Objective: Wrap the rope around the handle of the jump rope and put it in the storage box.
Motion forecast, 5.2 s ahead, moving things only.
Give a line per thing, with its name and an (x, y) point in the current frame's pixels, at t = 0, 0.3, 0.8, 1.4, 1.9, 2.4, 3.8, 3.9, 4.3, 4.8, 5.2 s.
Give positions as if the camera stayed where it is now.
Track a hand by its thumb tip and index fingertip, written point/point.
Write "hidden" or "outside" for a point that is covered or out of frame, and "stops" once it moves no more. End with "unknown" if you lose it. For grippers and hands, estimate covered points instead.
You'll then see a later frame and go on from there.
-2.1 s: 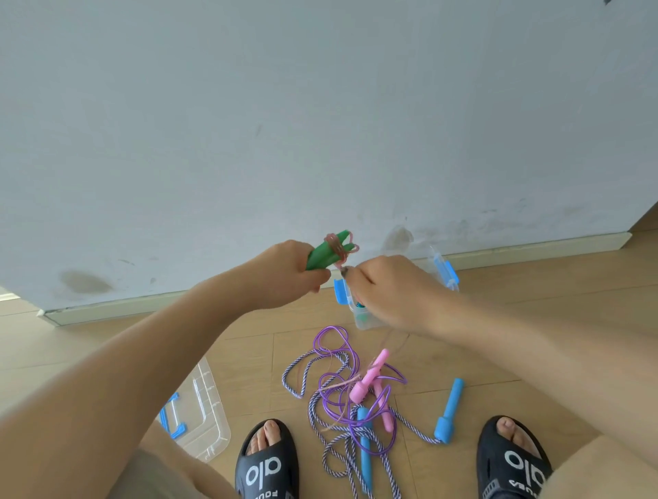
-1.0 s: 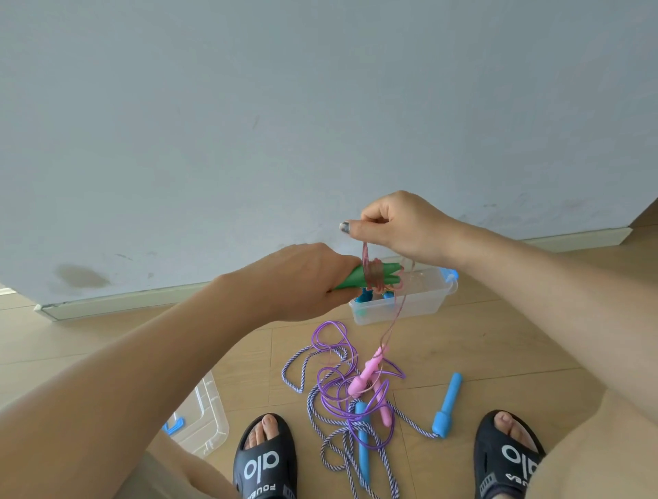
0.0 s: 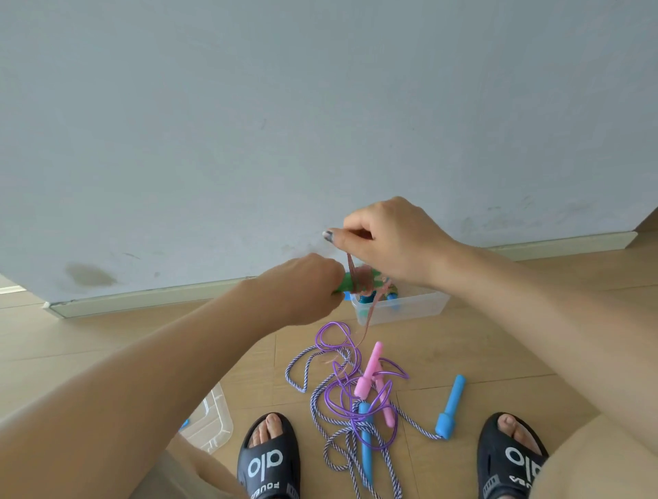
green-handled jump rope with pink cord: (359, 280) (376, 273) (324, 227) (370, 270) (347, 212) (324, 244) (341, 268) (366, 270) (367, 237) (330, 251) (381, 275)
left hand: (338, 285)/(325, 288) (361, 285)/(341, 289) (320, 250)/(300, 259) (346, 276)/(336, 274) (348, 240)/(327, 253) (306, 268)/(302, 267) (325, 272)/(330, 280) (346, 278)/(338, 275) (363, 260)/(346, 262) (315, 274)/(308, 275) (356, 281)/(346, 273)
right hand: (330, 228)/(377, 244) (341, 237)/(385, 250) (355, 244)/(384, 277) (344, 224)/(390, 233) (350, 237)/(374, 261) (339, 242)/(380, 260) (324, 234)/(369, 251) (333, 217)/(381, 230) (366, 241)/(389, 245) (324, 266)/(367, 280) (341, 236)/(382, 241)

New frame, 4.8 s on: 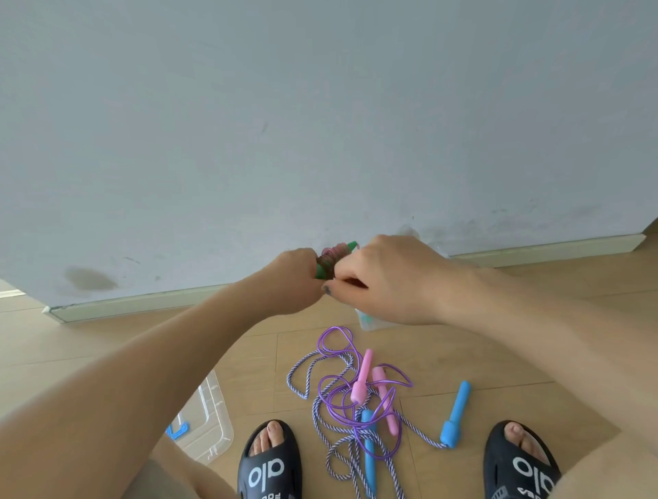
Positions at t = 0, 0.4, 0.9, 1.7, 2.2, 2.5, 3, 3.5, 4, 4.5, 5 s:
green-handled jump rope with pink cord: (332, 257) (385, 283) (344, 232) (387, 286) (372, 264) (372, 265) (348, 247) (350, 242) (353, 242) (347, 227) (349, 224)
left hand: (317, 280)/(310, 282) (360, 289)/(349, 280) (343, 262)/(346, 245) (410, 305)/(378, 304) (386, 274)/(380, 255) (387, 278)/(397, 256) (354, 252)/(364, 241) (359, 247)/(365, 238) (369, 253)/(362, 238) (359, 235)/(358, 228) (362, 232)/(360, 220)
right hand: (326, 274)/(372, 288) (344, 242)/(387, 247) (368, 241)/(396, 274) (355, 235)/(393, 244) (377, 262)/(384, 265) (385, 267)/(388, 266) (381, 245)/(370, 255) (383, 243)/(376, 241) (380, 251)/(375, 238) (380, 221)/(370, 221) (378, 228)/(370, 224)

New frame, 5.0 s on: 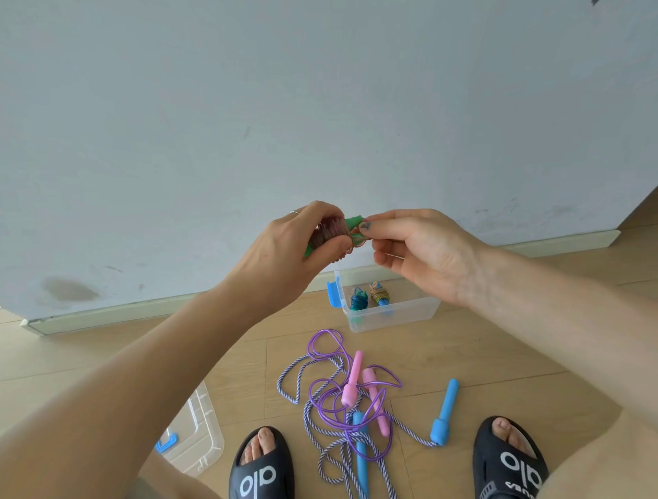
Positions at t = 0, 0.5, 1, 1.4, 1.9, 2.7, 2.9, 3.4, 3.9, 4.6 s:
green-handled jump rope with pink cord: (332, 230) (333, 234) (331, 233) (331, 238) (333, 241) (332, 237) (334, 227) (335, 224) (350, 228) (392, 250)
left hand: (345, 238)/(343, 226) (344, 242)/(344, 230) (344, 241)/(342, 232) (345, 245)/(342, 235) (346, 248)/(341, 238) (353, 252)/(329, 228) (347, 238)/(332, 223) (344, 232)/(329, 223) (359, 232)/(338, 225) (412, 235)/(401, 245)
right hand: (360, 233)/(353, 229) (369, 231)/(366, 214) (366, 241)/(363, 236) (357, 248)/(360, 243) (362, 249)/(358, 249) (352, 236)/(353, 223) (347, 232)/(349, 221) (344, 230)/(342, 228) (358, 226)/(367, 243) (414, 211)/(416, 224)

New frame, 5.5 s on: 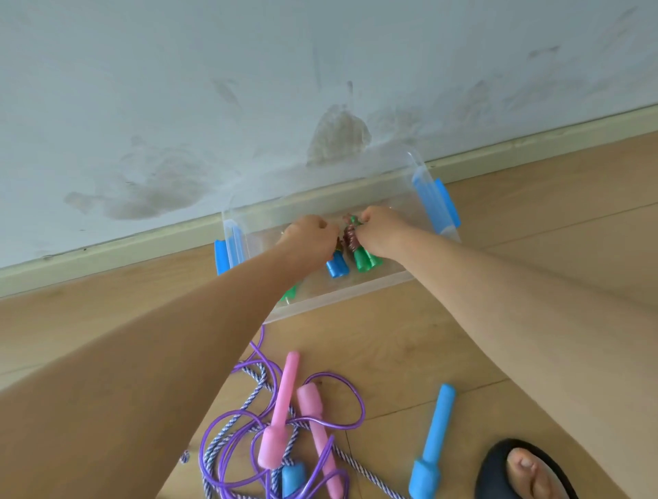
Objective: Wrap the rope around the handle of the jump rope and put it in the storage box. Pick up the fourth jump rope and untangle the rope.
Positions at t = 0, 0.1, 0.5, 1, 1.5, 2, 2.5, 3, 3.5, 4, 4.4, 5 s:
pink-handled jump rope with purple cord: (290, 427) (290, 427) (290, 427) (295, 423) (295, 411) (229, 412) hidden hidden hidden hidden hidden hidden
left hand: (336, 227)/(337, 241) (330, 235)/(329, 238) (282, 273)/(278, 275) (267, 444)/(258, 432) (275, 436)/(272, 425) outside/(123, 496) unknown
right hand: (360, 227)/(360, 231) (358, 222)/(363, 224) (317, 272)/(317, 279) (307, 412)/(311, 398) (295, 417)/(296, 423) (214, 491)/(235, 438) unknown

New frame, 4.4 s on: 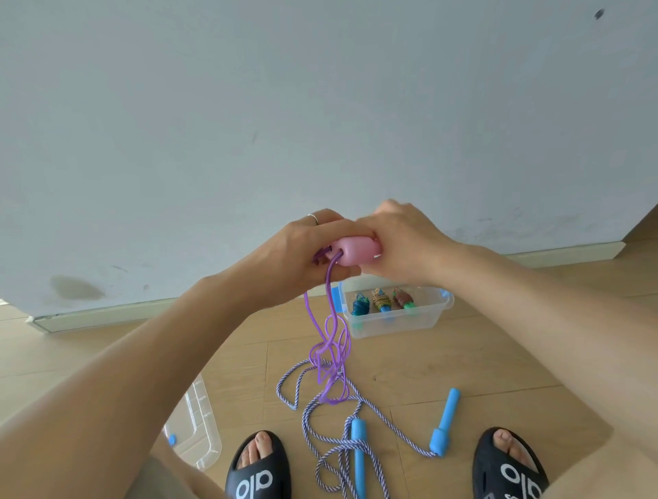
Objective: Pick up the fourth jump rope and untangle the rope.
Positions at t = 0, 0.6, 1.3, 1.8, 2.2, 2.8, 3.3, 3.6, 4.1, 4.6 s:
pink-handled jump rope with purple cord: (350, 251) (342, 273) (323, 229) (334, 233) (340, 278) (340, 251) (337, 250) (337, 246) (312, 209) (330, 267)
left hand: (359, 268)/(375, 236) (363, 297)/(340, 280) (328, 211)/(336, 245) (301, 255)/(281, 175) (351, 302)/(362, 256) (335, 265)/(313, 261) (322, 261)/(300, 260) (311, 258)/(293, 262) (312, 249)/(301, 256) (344, 299)/(297, 271)
right hand: (356, 253)/(360, 251) (357, 263)/(353, 252) (300, 262)/(316, 280) (349, 232)/(337, 264) (349, 273)/(353, 311) (369, 221)/(365, 249) (371, 226)/(372, 248) (371, 224)/(370, 248) (358, 240)/(353, 240) (333, 280)/(360, 297)

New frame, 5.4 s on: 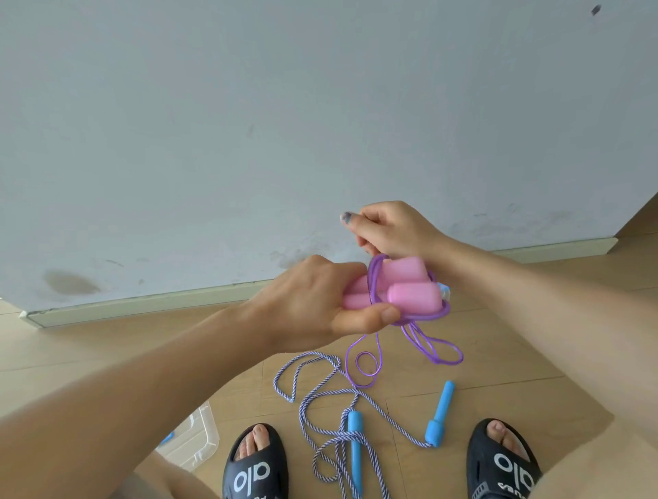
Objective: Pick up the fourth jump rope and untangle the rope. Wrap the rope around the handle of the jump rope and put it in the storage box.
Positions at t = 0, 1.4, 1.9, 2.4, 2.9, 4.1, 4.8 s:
pink-handled jump rope with purple cord: (391, 288) (367, 296) (377, 259) (343, 238) (323, 264) (307, 198) (292, 204)
left hand: (395, 314)/(351, 302) (331, 286)/(323, 281) (333, 282)/(324, 273) (309, 249)/(290, 261) (290, 262)/(282, 268) (304, 194)/(297, 239) (305, 220)/(296, 233)
right hand: (341, 216)/(363, 244) (320, 231)/(375, 241) (343, 255)/(359, 258) (344, 259)/(339, 283) (327, 279)/(350, 289) (342, 230)/(358, 274) (385, 359)/(368, 303)

